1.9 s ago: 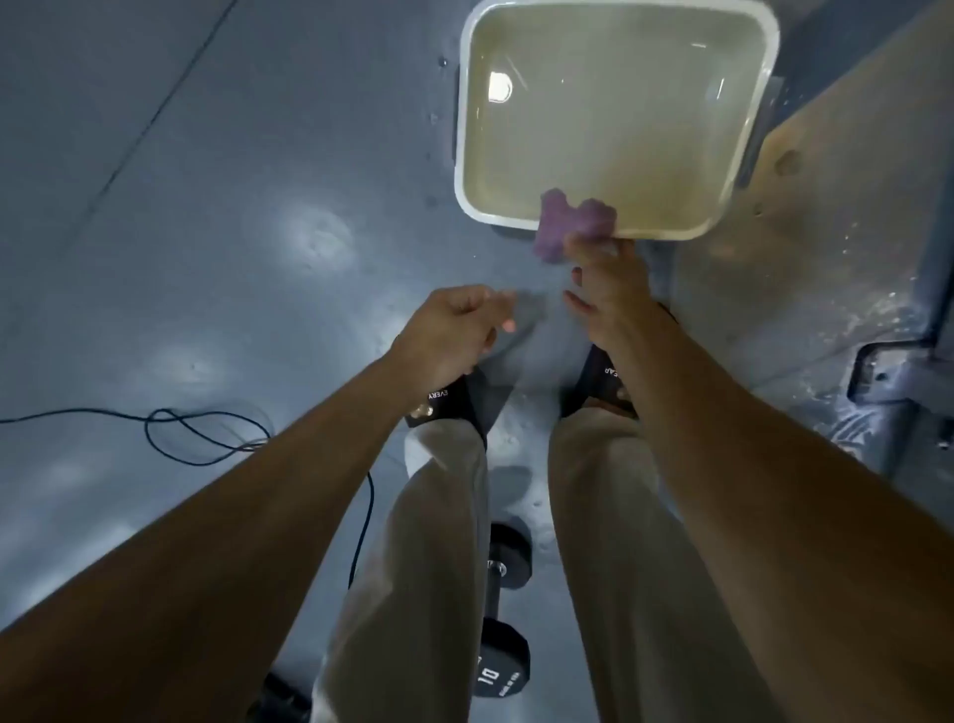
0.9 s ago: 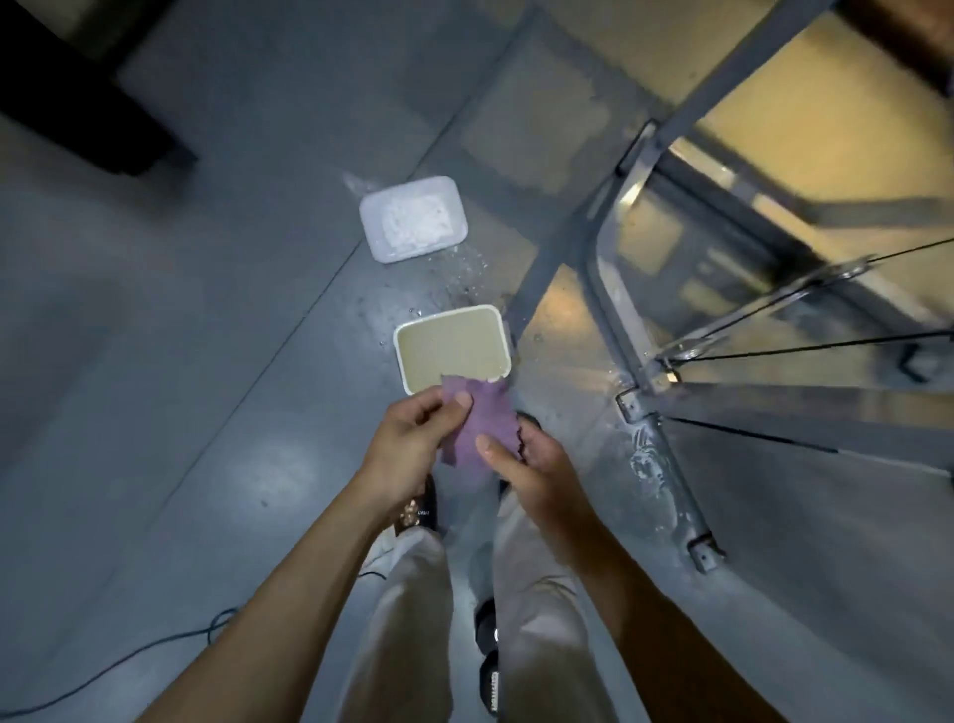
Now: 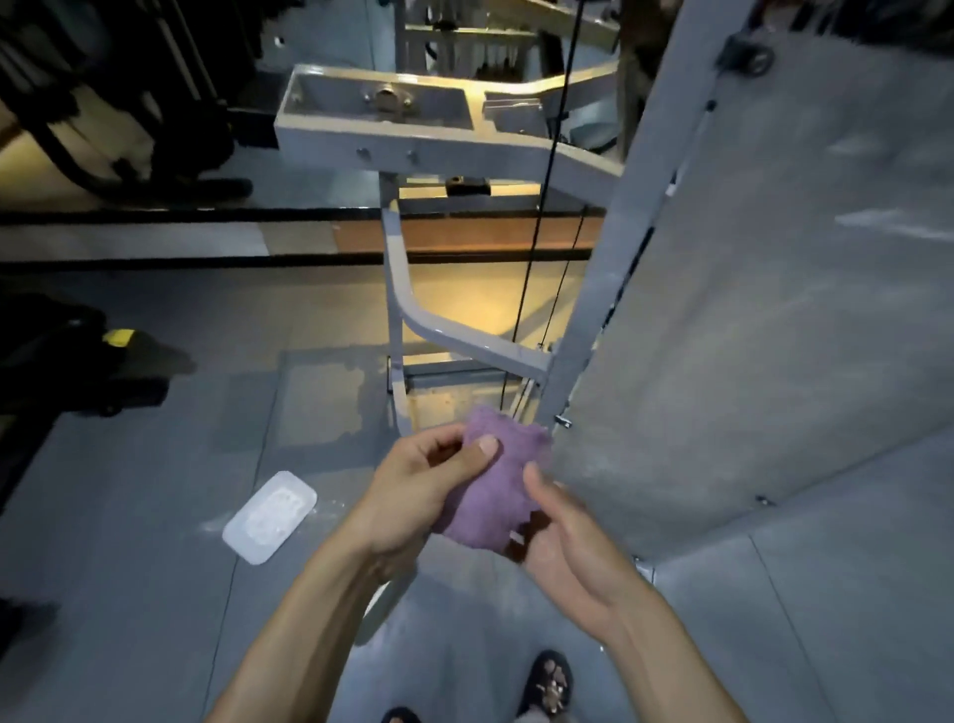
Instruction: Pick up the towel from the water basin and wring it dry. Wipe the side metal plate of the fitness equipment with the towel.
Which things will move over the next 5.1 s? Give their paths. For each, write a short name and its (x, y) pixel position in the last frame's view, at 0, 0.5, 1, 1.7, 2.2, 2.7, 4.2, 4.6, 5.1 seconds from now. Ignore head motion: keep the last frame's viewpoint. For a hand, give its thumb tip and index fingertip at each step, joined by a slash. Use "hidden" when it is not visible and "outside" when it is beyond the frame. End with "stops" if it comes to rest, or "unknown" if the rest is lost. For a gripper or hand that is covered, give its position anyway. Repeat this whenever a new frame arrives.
small purple towel: (493, 483) (724, 431) (891, 370) (921, 395) outside outside outside outside outside
left hand: (496, 443)/(505, 443) (708, 415)/(701, 410) (811, 336)/(865, 351) (904, 414)/(900, 408) outside outside outside outside outside
right hand: (506, 458)/(479, 456) (741, 416)/(739, 405) (939, 382)/outside outside outside outside outside outside outside

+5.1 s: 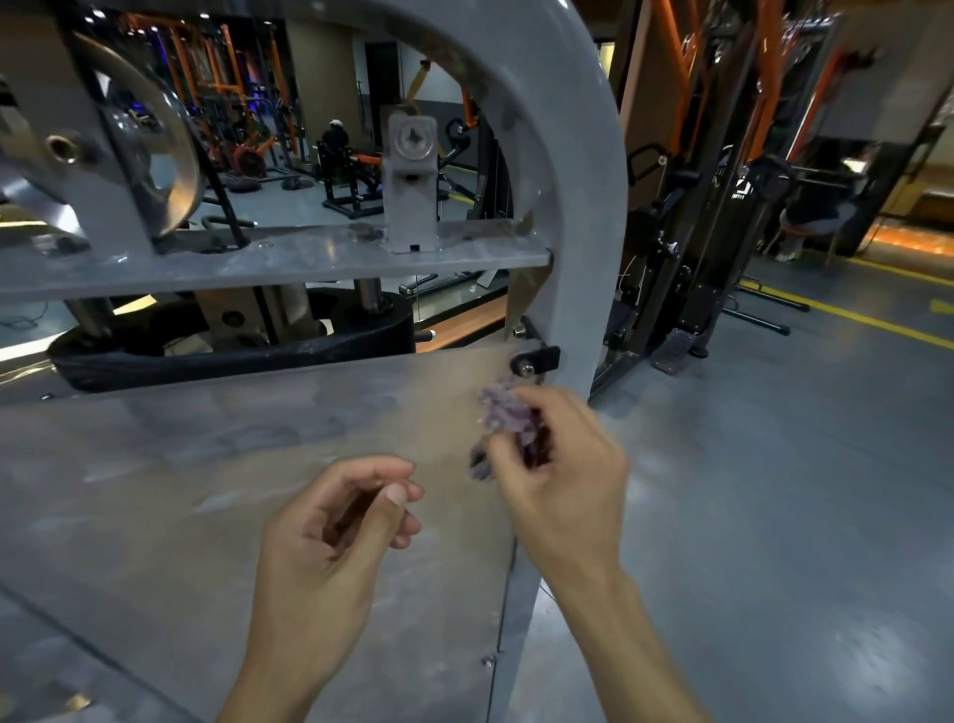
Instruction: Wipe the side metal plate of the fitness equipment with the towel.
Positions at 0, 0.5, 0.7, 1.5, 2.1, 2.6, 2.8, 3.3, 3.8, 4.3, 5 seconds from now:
small purple towel: (507, 423) (530, 396) (461, 409) (440, 363) (567, 338) (495, 356) (463, 366) (475, 367) (466, 379) (459, 381) (275, 401)
left hand: (395, 490)/(410, 478) (396, 485)/(411, 474) (391, 477)/(405, 472) (373, 465)/(388, 460) (366, 455)/(368, 457) (369, 470)/(382, 465) (354, 473)/(366, 471) (314, 489)/(323, 486) (254, 493)/(256, 491) (192, 504)/(200, 492) (169, 497)/(171, 488)
right hand: (506, 427)/(503, 404) (524, 399)/(533, 379) (460, 410)/(471, 384) (453, 365)/(451, 340) (562, 335)/(570, 303) (495, 360)/(496, 325) (471, 371)/(471, 329) (476, 367)/(473, 328) (477, 390)/(475, 338) (478, 404)/(473, 355) (291, 408)/(294, 369)

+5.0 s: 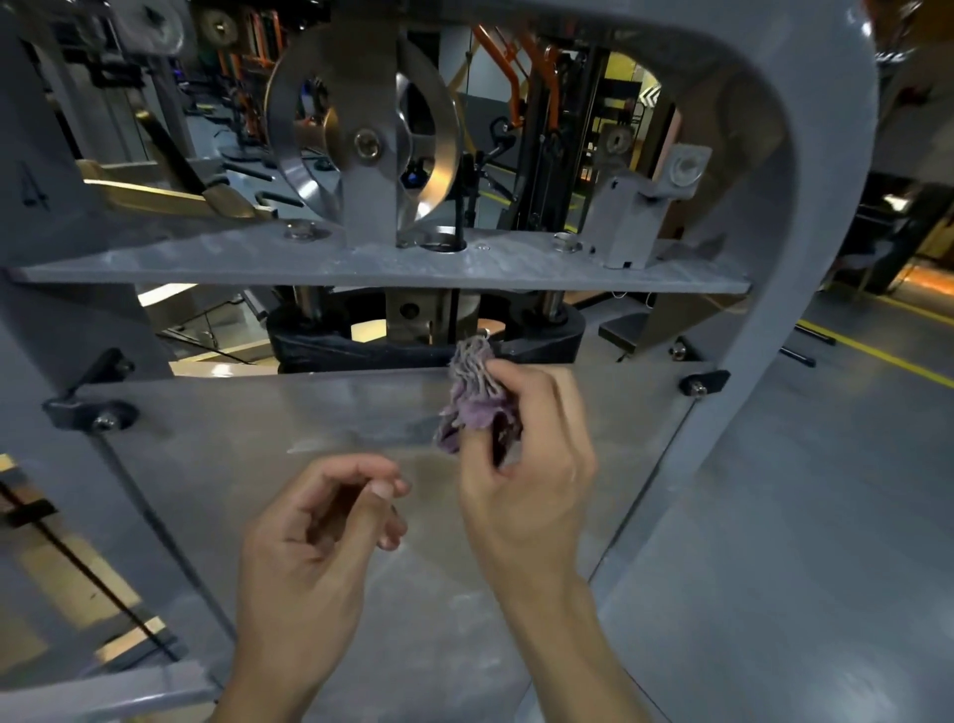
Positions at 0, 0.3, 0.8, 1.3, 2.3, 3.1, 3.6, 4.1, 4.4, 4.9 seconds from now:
small purple towel: (477, 400) (600, 396) (561, 391) (504, 399) (359, 413) (404, 404) (395, 387) (317, 392) (168, 409) (149, 403)
left hand: (383, 482)/(394, 475) (348, 472)/(357, 472) (291, 485)/(309, 468) (223, 500)/(235, 479) (93, 538)/(114, 522) (87, 550)/(95, 514) (119, 537)/(111, 499) (112, 544)/(122, 501) (91, 544)/(93, 498) (56, 563)/(75, 497)
right hand: (492, 408)/(497, 370) (599, 401)/(611, 372) (565, 406)/(574, 364) (508, 420)/(516, 383) (377, 430)/(374, 391) (399, 413)/(412, 372) (379, 367)/(384, 374) (309, 388)/(304, 378) (165, 402)/(157, 374) (157, 407)/(134, 376)

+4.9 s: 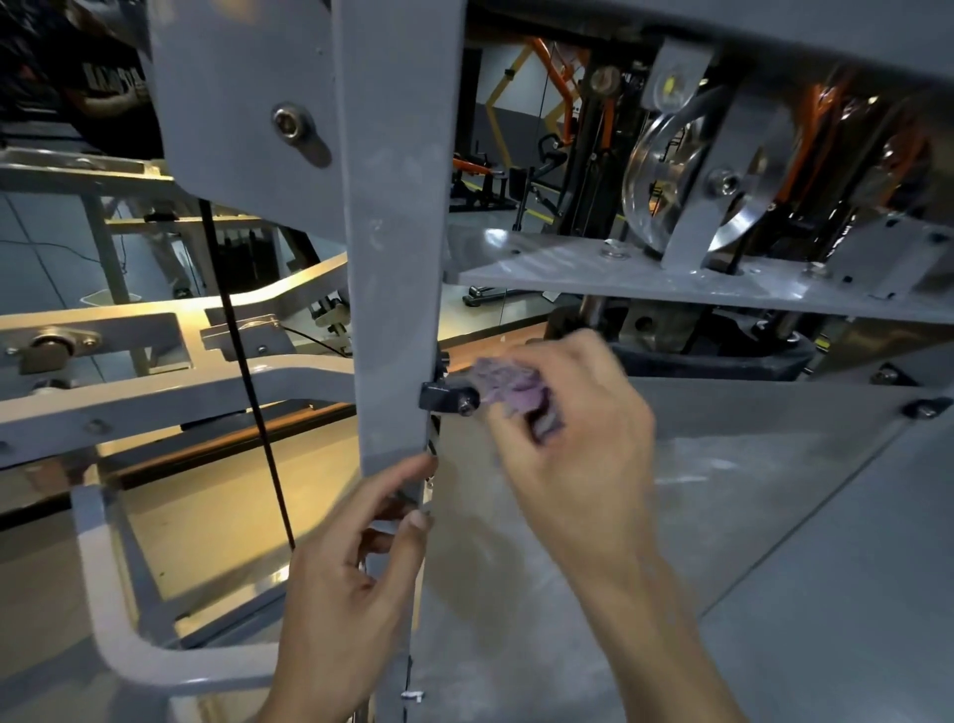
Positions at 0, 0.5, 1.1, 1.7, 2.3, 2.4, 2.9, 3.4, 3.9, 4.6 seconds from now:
small purple towel: (511, 391) (532, 398) (503, 414) (440, 435) (481, 497) (572, 478) (497, 451) (505, 461) (464, 474) (563, 469)
left hand: (419, 523)/(436, 467) (408, 512)/(432, 467) (411, 495)/(428, 460) (417, 504)/(438, 467) (421, 514)/(439, 476) (413, 521)/(433, 474) (409, 524)/(435, 477) (415, 525)/(434, 475) (421, 525)/(421, 461) (414, 531)/(415, 471)
right hand: (513, 395)/(505, 366) (511, 396)/(509, 375) (493, 414)/(494, 407) (445, 443)/(451, 413) (476, 494)/(486, 465) (570, 479)/(589, 446) (516, 456)/(504, 422) (512, 467)/(510, 440) (470, 470)/(470, 448) (560, 473)/(572, 458)

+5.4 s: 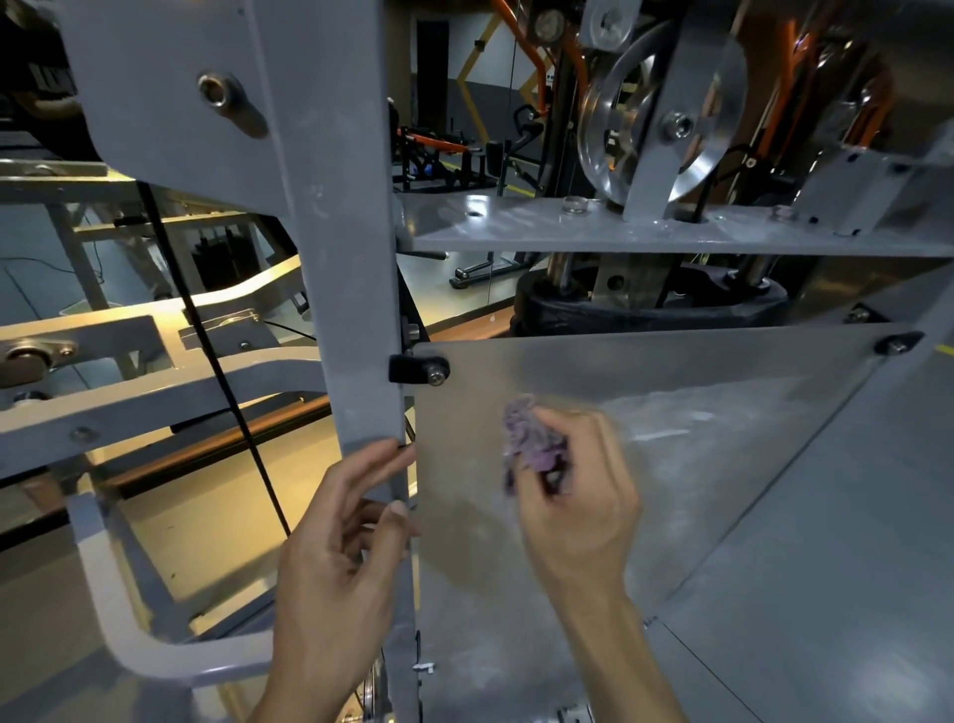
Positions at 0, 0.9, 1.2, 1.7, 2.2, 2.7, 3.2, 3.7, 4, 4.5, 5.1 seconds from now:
small purple towel: (534, 446) (422, 463) (458, 458) (499, 455) (518, 448) (540, 438) (632, 419) (713, 409) (745, 410) (753, 414) (856, 394)
left hand: (398, 507)/(397, 445) (381, 517)/(380, 460) (398, 518)/(403, 465) (441, 507)/(456, 459) (470, 495)/(484, 455) (508, 485)/(518, 447) (563, 467)/(581, 425) (595, 448)/(614, 414) (630, 438)/(654, 401) (673, 439)/(711, 408) (743, 442)/(793, 414)
right hand: (534, 446)/(540, 416) (428, 448)/(428, 438) (468, 459)/(466, 437) (498, 460)/(504, 432) (505, 453)/(517, 427) (530, 444)/(539, 420) (621, 423)/(638, 401) (696, 417)/(723, 389) (726, 414)/(748, 388) (742, 423)/(767, 390) (841, 394)/(876, 371)

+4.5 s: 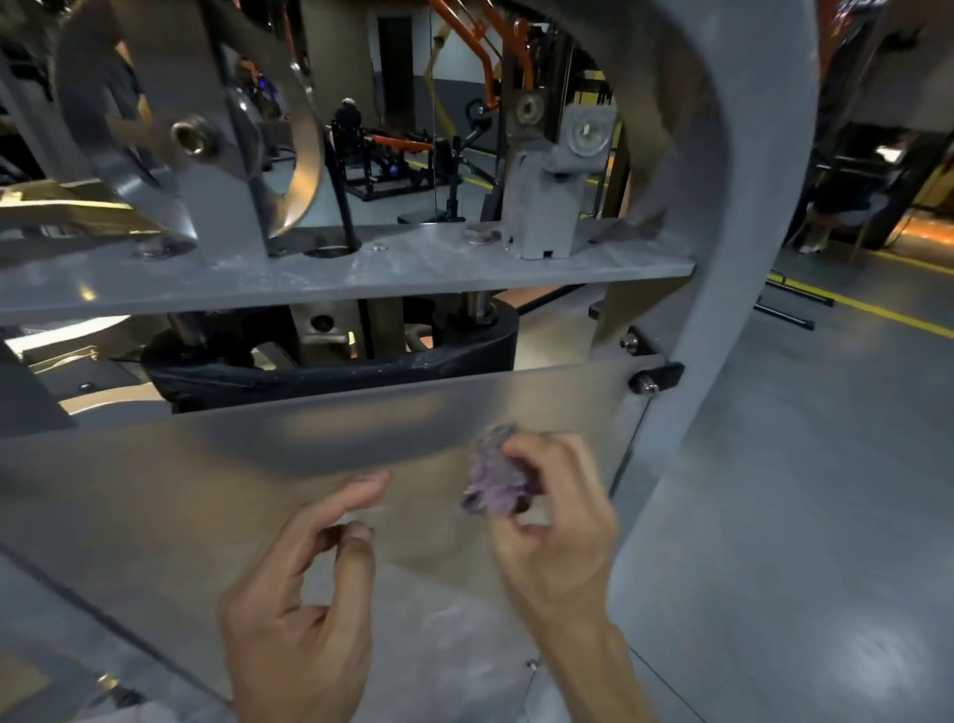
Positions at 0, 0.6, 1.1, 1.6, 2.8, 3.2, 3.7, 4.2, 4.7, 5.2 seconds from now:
small purple towel: (498, 474) (622, 441) (646, 449) (676, 395) (665, 367) (600, 374) (566, 339) (388, 361) (412, 356) (244, 377)
left hand: (350, 527)/(375, 492) (436, 527)/(472, 495) (487, 508)/(523, 478) (506, 505)/(549, 473) (509, 515)/(537, 484) (460, 533)/(483, 495) (365, 567)/(392, 521) (283, 574)/(316, 532) (183, 608)/(226, 561) (104, 605)/(118, 570)
right hand: (495, 483)/(504, 447) (614, 439)/(636, 414) (652, 453)/(657, 425) (670, 392)/(657, 375) (664, 362)/(653, 330) (593, 380)/(576, 355) (577, 334)/(574, 292) (401, 363)/(364, 328) (430, 362)/(391, 329) (265, 386)/(228, 345)

